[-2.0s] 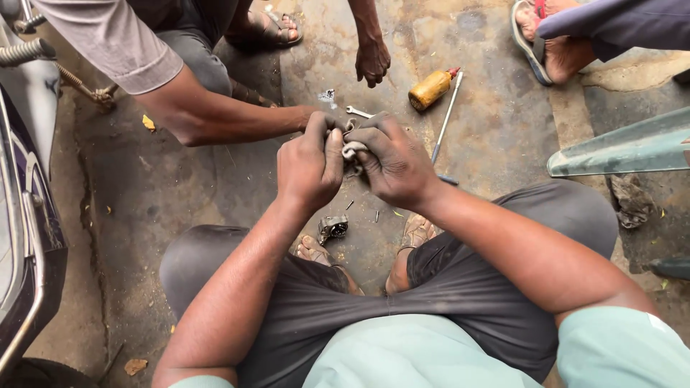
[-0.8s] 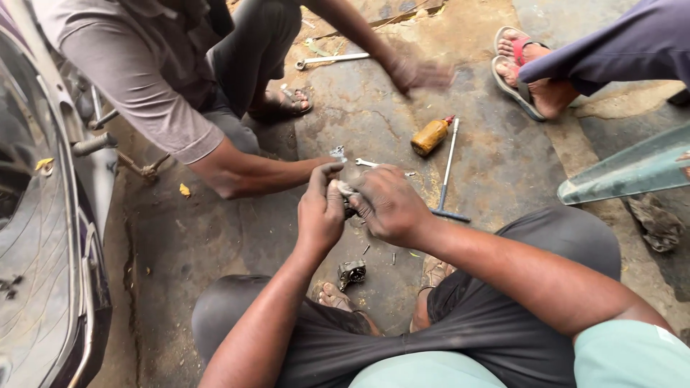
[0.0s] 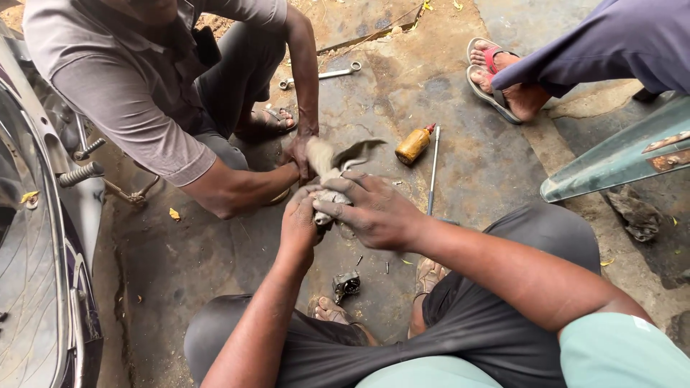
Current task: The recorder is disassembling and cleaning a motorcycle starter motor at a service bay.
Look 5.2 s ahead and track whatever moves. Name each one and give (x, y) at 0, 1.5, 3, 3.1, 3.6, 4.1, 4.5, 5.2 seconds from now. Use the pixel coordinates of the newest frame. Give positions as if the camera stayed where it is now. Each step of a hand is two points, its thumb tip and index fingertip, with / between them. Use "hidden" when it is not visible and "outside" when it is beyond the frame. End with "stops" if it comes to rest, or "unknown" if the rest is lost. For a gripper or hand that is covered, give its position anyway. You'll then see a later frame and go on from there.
starter motor armature: (321, 219) (349, 215) (344, 212) (348, 217) (340, 223) (350, 213) (343, 218) (332, 226)
grey cleaning rag: (334, 172) (386, 219) (353, 195) (360, 193) (351, 206) (371, 205) (348, 209) (329, 206)
left hand: (312, 193)/(324, 189) (333, 199)/(352, 212) (338, 196)/(352, 198) (349, 201)/(358, 202) (333, 204)/(349, 205) (338, 197)/(356, 197) (335, 195)/(339, 198) (326, 194)/(341, 205)
right hand: (342, 210)/(324, 196) (372, 224)/(355, 195) (354, 219)/(344, 186) (358, 211)/(354, 189) (368, 221)/(339, 197) (367, 176)/(361, 161) (341, 207)/(344, 187) (338, 225)/(324, 199)

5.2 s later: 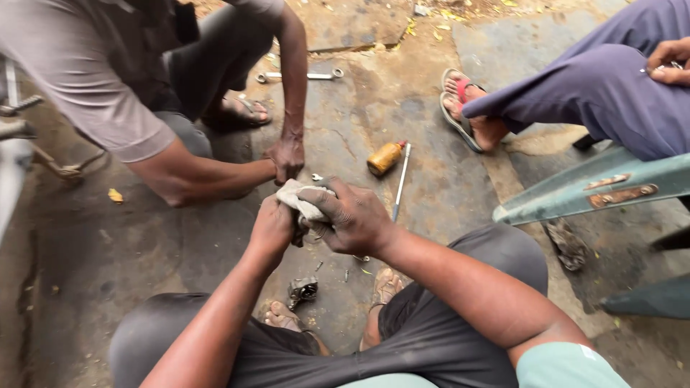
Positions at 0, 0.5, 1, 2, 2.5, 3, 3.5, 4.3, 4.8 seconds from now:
starter motor armature: (301, 223) hidden hidden hidden (310, 201) (317, 210) (269, 181) (287, 216) (309, 238)
grey cleaning rag: (304, 200) (312, 202) (331, 238) (325, 222) (320, 217) (383, 156) (296, 202) (305, 214) (353, 254)
left hand: (299, 189)/(312, 202) (302, 181)/(316, 194) (316, 187)/(318, 190) (314, 197)/(322, 199) (307, 197)/(306, 195) (315, 206)/(316, 195) (279, 189)/(283, 166) (286, 192)/(294, 207) (320, 232)/(308, 222)
right hand: (311, 221)/(300, 192) (312, 208)/(303, 178) (319, 180)/(323, 177) (321, 172)/(330, 163) (320, 196)/(319, 182) (391, 120)/(394, 113) (296, 221)/(290, 189) (306, 231)/(305, 205) (316, 209)/(301, 211)

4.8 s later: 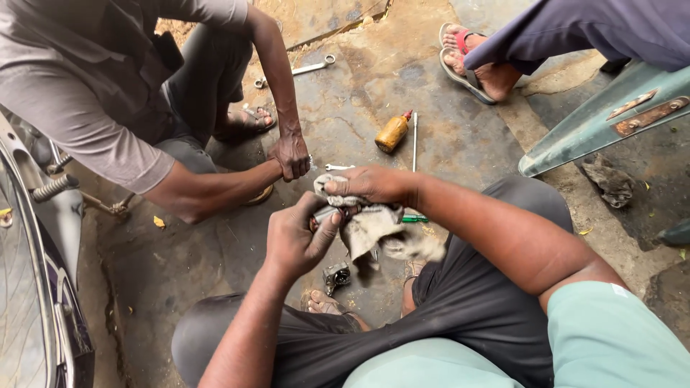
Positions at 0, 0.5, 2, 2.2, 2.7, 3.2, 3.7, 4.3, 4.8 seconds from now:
starter motor armature: (327, 217) (309, 216) (329, 223) (329, 214) (308, 207) (317, 204) stops
grey cleaning rag: (373, 226) (337, 252) (356, 236) (364, 220) (318, 202) (353, 189) (346, 202) (352, 209) (350, 202)
left hand: (334, 209)/(323, 203) (323, 205)/(311, 208) (326, 228)/(327, 217) (328, 225)/(326, 212) (324, 218)/(315, 202) stops
right hand: (330, 191)/(319, 195) (327, 233)/(308, 194) (347, 218)/(327, 186) (361, 221)/(348, 193) (336, 217)/(313, 191) (340, 186)/(346, 177) (332, 209)/(336, 194) (332, 202)/(330, 186) (334, 206)/(336, 190)

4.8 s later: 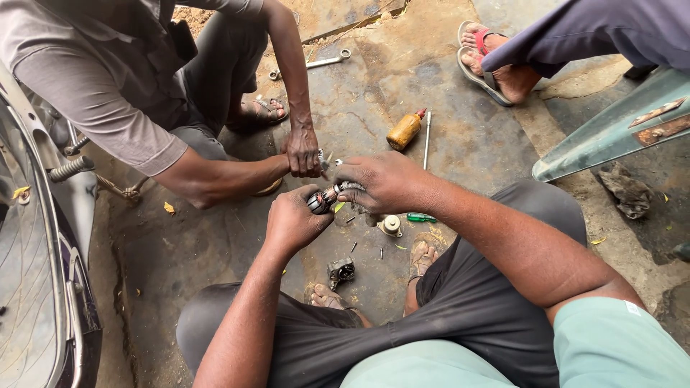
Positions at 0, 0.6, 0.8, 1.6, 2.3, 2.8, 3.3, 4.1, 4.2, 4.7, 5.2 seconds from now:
grey cleaning rag: (357, 198) (360, 201) (358, 198) (361, 207) (358, 206) (360, 206) (361, 206) (367, 211) (366, 209) (361, 190) (359, 206)

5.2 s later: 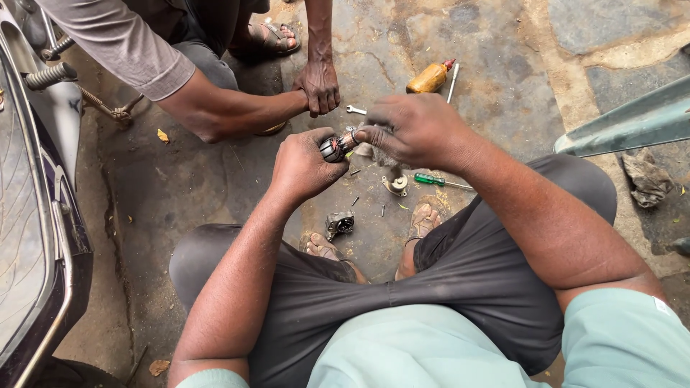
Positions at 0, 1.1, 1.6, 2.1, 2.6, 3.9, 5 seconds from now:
starter motor armature: (336, 147) (344, 156) (337, 159) (338, 156) (323, 133) (345, 153) (346, 162)
grey cleaning rag: (383, 157) (365, 153) (368, 152) (368, 167) (407, 127) (376, 161) (364, 175)
left hand: (345, 163)/(336, 142) (358, 169)/(338, 157) (351, 178)/(346, 174) (356, 173)/(355, 168) (350, 144)/(341, 130) (364, 162)/(351, 141) (338, 134)/(354, 158)
right hand: (359, 141)/(371, 129) (365, 127)/(363, 114) (362, 143)/(351, 122) (363, 152)/(362, 136) (407, 106)/(401, 98) (360, 153)/(361, 138) (355, 164)/(355, 149)

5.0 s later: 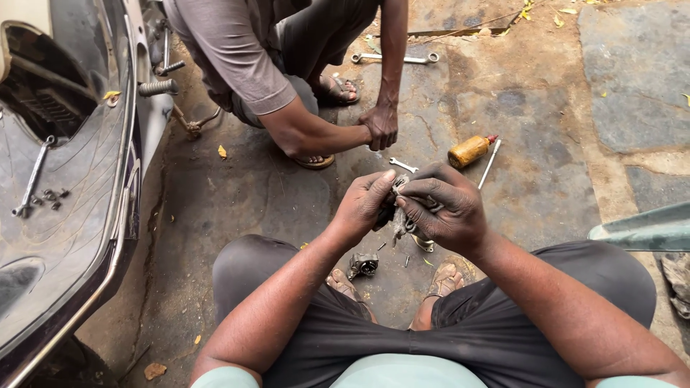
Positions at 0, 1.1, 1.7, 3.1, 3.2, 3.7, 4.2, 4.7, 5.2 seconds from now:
starter motor armature: (390, 198) (388, 187) (392, 193) (386, 200) (386, 200) (392, 195) (392, 196) (392, 185) (397, 186)
left hand: (389, 172)/(398, 196) (386, 178)/(383, 187) (389, 176)/(398, 190) (386, 176)/(390, 185) (385, 174)/(389, 182) (391, 184)/(391, 183) (387, 183)/(386, 192) (391, 169)/(396, 179) (397, 178)/(391, 178)

